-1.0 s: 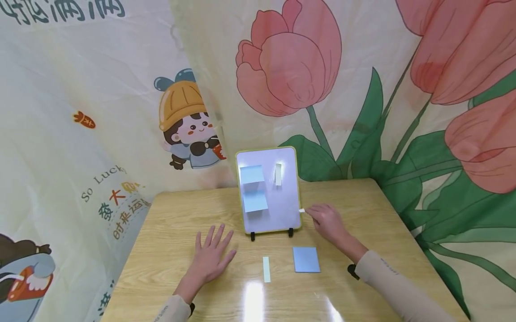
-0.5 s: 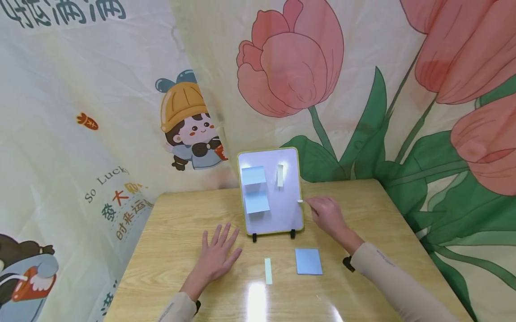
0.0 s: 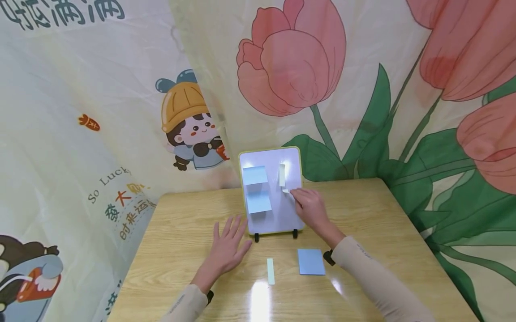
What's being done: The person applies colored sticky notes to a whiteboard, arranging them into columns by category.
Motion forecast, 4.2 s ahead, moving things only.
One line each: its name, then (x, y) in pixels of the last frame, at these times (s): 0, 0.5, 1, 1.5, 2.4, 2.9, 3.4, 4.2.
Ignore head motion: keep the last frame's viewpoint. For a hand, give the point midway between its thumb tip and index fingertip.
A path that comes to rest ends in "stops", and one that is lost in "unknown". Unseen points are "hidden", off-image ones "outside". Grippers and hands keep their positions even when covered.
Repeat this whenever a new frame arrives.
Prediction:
pale yellow sticky note strip: (289, 192) (285, 194) (283, 198) hidden hidden (283, 206) stops
left hand: (247, 231) (264, 219) (281, 207) (286, 204) unknown
right hand: (292, 194) (287, 198) (283, 203) (285, 207) (282, 207) (282, 203) (282, 211) (284, 205)

